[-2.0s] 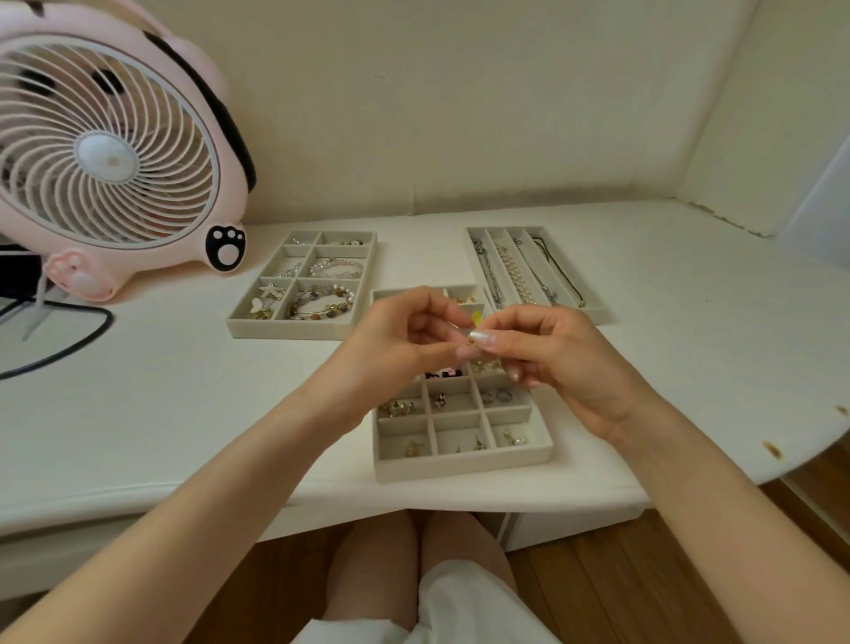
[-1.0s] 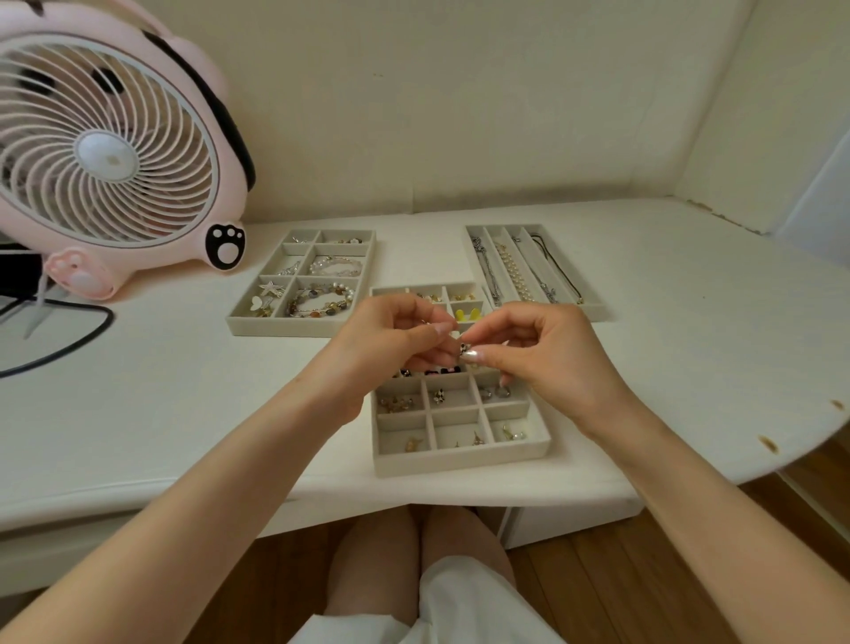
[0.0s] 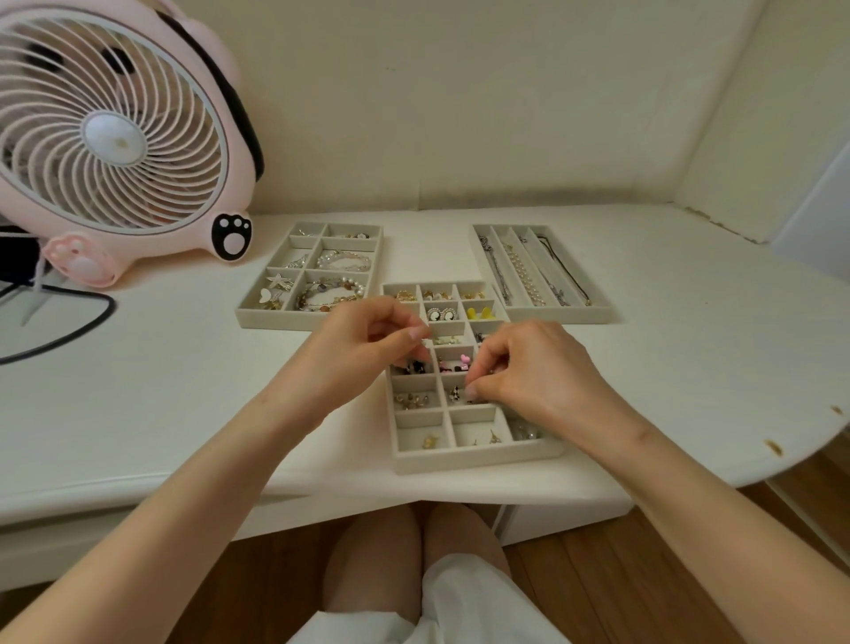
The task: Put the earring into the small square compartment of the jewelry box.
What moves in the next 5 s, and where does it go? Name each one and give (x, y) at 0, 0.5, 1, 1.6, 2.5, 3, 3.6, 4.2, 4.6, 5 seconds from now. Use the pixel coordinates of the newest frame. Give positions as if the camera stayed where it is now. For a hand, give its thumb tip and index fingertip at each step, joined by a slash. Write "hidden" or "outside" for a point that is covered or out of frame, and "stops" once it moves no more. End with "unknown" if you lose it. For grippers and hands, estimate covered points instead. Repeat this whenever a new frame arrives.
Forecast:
silver crystal earring: (420, 400) (420, 400) (420, 399) (434, 346) (435, 331) (434, 346) (429, 366) (409, 399) stops
silver crystal earring: (402, 400) (405, 401) (396, 374) (398, 350) hidden hidden hidden (379, 343) (385, 338) (390, 333)
left hand: (423, 330)/(430, 336) (424, 382)/(418, 378) (409, 357)/(399, 356) (403, 342)/(392, 339) (450, 341)/(441, 350) (437, 351)/(433, 359) (416, 362)/(413, 369) (383, 322)/(389, 318) (392, 314)/(397, 316) (396, 315)/(401, 309)
right hand: (456, 391)/(462, 392) (458, 364)/(461, 361) (414, 390)/(418, 386) (426, 343)/(433, 349) (437, 331)/(438, 324) (430, 343)/(433, 344) (427, 363)/(430, 364) (409, 395)/(409, 398) (404, 389)/(402, 392) (420, 338)/(419, 337)

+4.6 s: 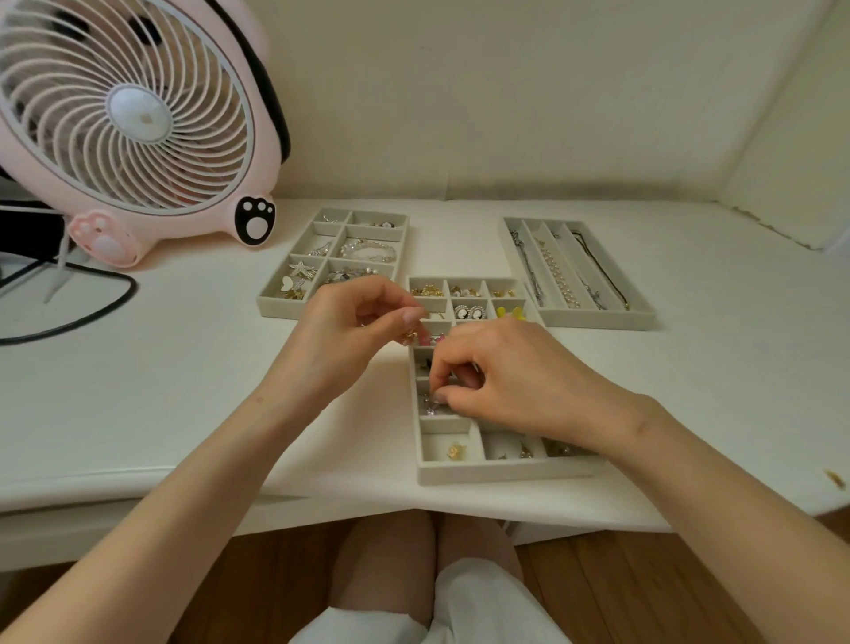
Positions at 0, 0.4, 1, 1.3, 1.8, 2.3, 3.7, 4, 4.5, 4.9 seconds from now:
silver crystal earring: (412, 336) (417, 331) (441, 334) (457, 317) (449, 334) (447, 350) (446, 406) stops
round gold earring: (456, 451) (456, 451) (456, 451) (456, 451) (456, 451) (456, 451) (456, 451) (452, 452) (452, 453) (431, 444)
left hand: (421, 311)/(426, 314) (425, 312)/(430, 306) (440, 301)/(455, 302) (457, 328)/(467, 301) (453, 326)/(467, 315) (443, 329)/(455, 322) (414, 334)/(419, 345) (423, 330)/(422, 343) (420, 332)/(425, 343) (416, 331)/(419, 341)
right hand: (429, 391)/(427, 395) (450, 338)/(450, 338) (440, 326)/(452, 317) (453, 320)/(465, 315) (454, 329)/(460, 326) (455, 341)/(454, 344) (443, 429)/(445, 426) (436, 434)/(437, 439) (438, 431)/(437, 441) (430, 447)/(422, 452)

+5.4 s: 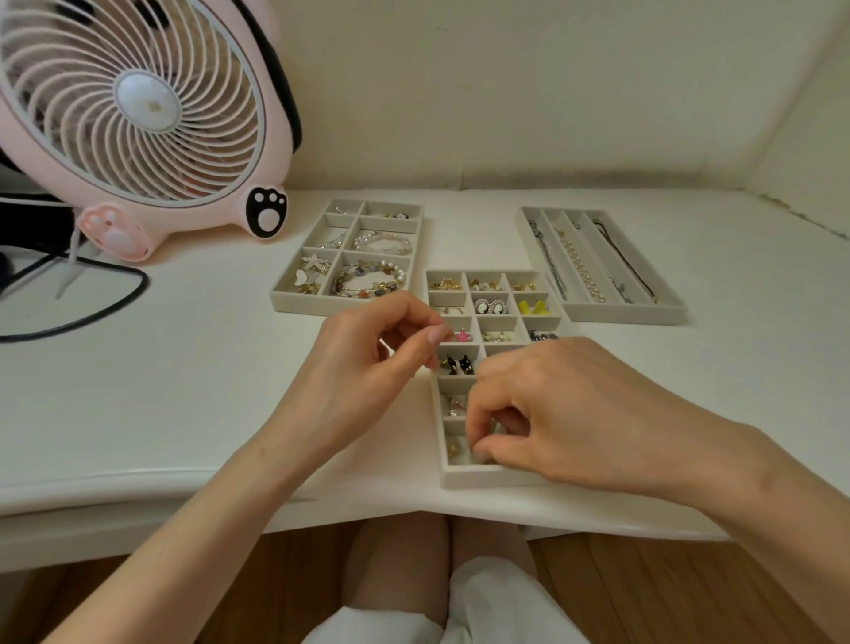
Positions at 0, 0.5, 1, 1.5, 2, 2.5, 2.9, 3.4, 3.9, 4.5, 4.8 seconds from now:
left hand: (446, 329)/(452, 340) (454, 330)/(460, 341) (492, 346)/(496, 357) (505, 353)/(507, 361) (519, 357)/(516, 365) (523, 356)/(522, 368) (517, 355)/(521, 364) (528, 362)/(530, 366) (560, 383)/(571, 363) (536, 403)/(587, 437) (535, 402)/(581, 438)
right hand: (471, 447)/(475, 457) (485, 422)/(488, 424) (528, 461)/(524, 462) (532, 441)/(537, 441) (523, 450)/(530, 453) (540, 452)/(550, 443) (527, 426)/(538, 439) (567, 397)/(561, 404) (580, 450)/(584, 443) (603, 430)/(598, 436) (577, 439)/(587, 444)

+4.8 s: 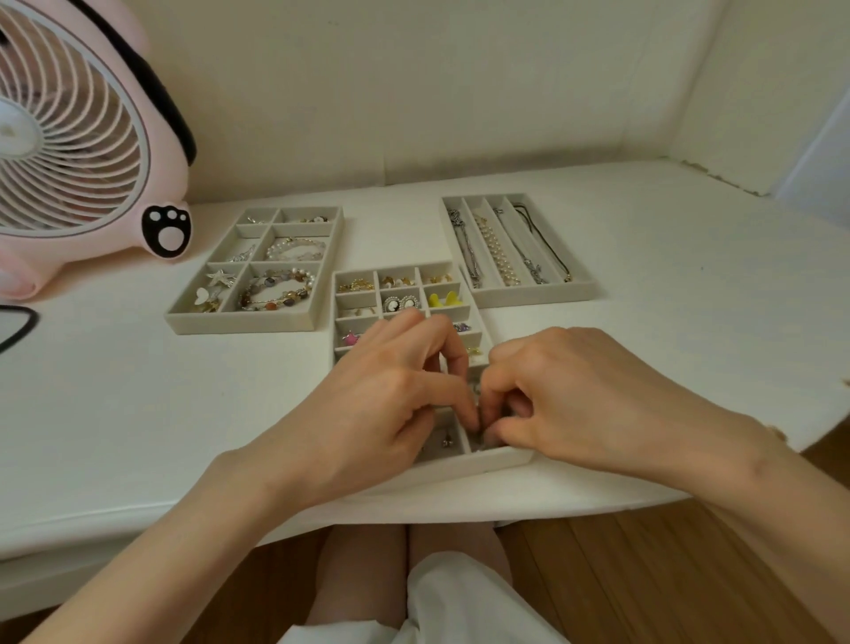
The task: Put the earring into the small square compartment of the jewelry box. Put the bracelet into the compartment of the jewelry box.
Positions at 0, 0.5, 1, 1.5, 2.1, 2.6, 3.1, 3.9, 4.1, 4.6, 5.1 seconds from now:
gray jewelry tray with small square compartments: (416, 367) (416, 367) (416, 367) (416, 367) (409, 348) (401, 264) (402, 235) (387, 234) stops
gray six-compartment jewelry tray: (262, 264) (262, 264) (262, 264) (262, 264) (262, 264) (262, 264) (262, 264) (258, 274) (265, 304) (289, 355) (289, 355)
black and white stud earring: hidden hidden hidden hidden (416, 387) (404, 284) (405, 250) (399, 250) (399, 250) hidden hidden
small silver drop earring: (419, 444) (419, 444) (419, 444) (419, 444) (412, 418) hidden hidden hidden hidden hidden hidden
small silver drop earring: (448, 440) (448, 440) (448, 440) (448, 440) (438, 415) hidden hidden hidden hidden hidden hidden
pearl earring: (484, 440) (481, 437) (483, 437) (482, 439) (469, 414) hidden hidden hidden hidden hidden hidden
multicolored bead bracelet: (276, 289) (276, 289) (276, 289) (276, 289) (276, 289) (276, 289) (276, 289) (270, 299) (285, 333) (321, 386) (335, 381)
pale pink bead bracelet: (295, 250) (295, 250) (295, 250) (295, 250) (295, 250) (295, 250) (295, 250) (281, 256) (281, 282) (289, 322) (289, 322)
colorful beaded hair clip: (312, 219) (312, 219) (312, 219) (312, 219) (312, 219) (312, 219) (305, 220) (292, 222) (285, 244) (282, 277) (282, 277)
small silver rhinestone clip: (254, 220) (254, 220) (254, 220) (254, 220) (254, 220) (254, 220) (254, 220) (237, 224) (224, 250) (214, 270) (202, 296)
left hand: (421, 399)/(477, 428) (408, 395)/(478, 427) (420, 392)/(475, 424) (438, 396)/(450, 366) (403, 450)/(386, 317) (381, 321)/(346, 244) (388, 276)/(350, 227) (176, 238)/(195, 250) (158, 269)/(179, 288) (229, 302)/(233, 304) (331, 403)/(316, 390)
right hand: (473, 430)/(482, 433) (509, 399)/(487, 428) (526, 397)/(489, 431) (499, 357)/(483, 364) (466, 433)/(460, 310) (448, 311)/(461, 257) (455, 276)/(455, 267) (293, 280)/(307, 258) (330, 305)/(316, 279) (344, 398)/(320, 381) (358, 381)/(342, 375)

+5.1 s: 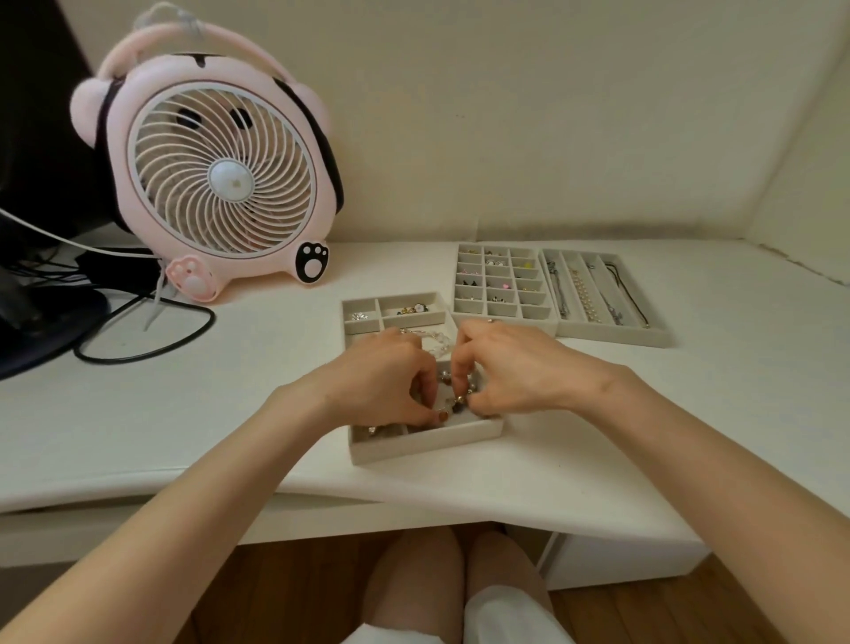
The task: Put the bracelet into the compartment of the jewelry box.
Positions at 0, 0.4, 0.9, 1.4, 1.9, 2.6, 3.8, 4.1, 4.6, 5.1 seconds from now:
left hand: (446, 414)/(435, 401) (430, 412)/(431, 407) (437, 398)/(432, 401) (440, 406)/(427, 396) (430, 390)/(424, 389) (413, 382)/(433, 407) (377, 318)/(392, 313) (398, 317)/(396, 315) (423, 347)/(415, 314) (422, 317)/(409, 317)
right hand: (467, 400)/(453, 393) (467, 410)/(457, 403) (447, 399)/(430, 399) (456, 416)/(454, 401) (481, 391)/(457, 406) (485, 384)/(432, 398) (458, 335)/(435, 339) (441, 345)/(424, 346) (431, 336)/(426, 337) (439, 312)/(433, 297)

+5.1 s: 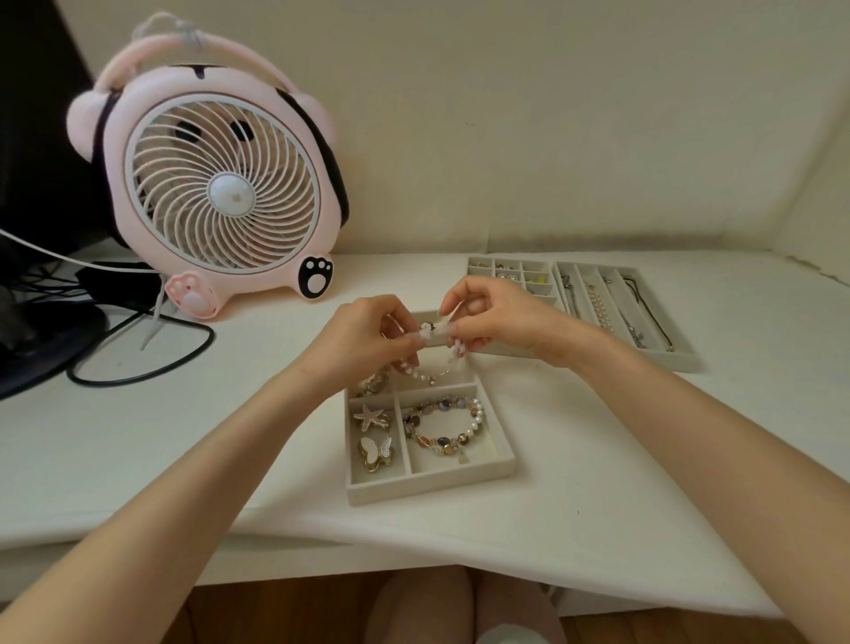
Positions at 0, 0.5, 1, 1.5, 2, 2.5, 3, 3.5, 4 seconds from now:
pale pink bead bracelet: (430, 353) (424, 369) stops
left hand: (428, 340)/(415, 340) (392, 337)/(412, 340) (371, 364)/(400, 370) (373, 362)/(409, 368) (375, 310)/(374, 300) (371, 332)/(366, 324) (353, 332)/(358, 332) (370, 319)/(355, 313) (346, 316)/(363, 319)
right hand: (446, 335)/(441, 319) (460, 330)/(427, 338) (470, 349)/(431, 364) (465, 357)/(425, 376) (425, 307)/(417, 307) (416, 323)/(413, 319) (421, 310)/(421, 312) (430, 311)/(429, 313) (431, 310)/(428, 312)

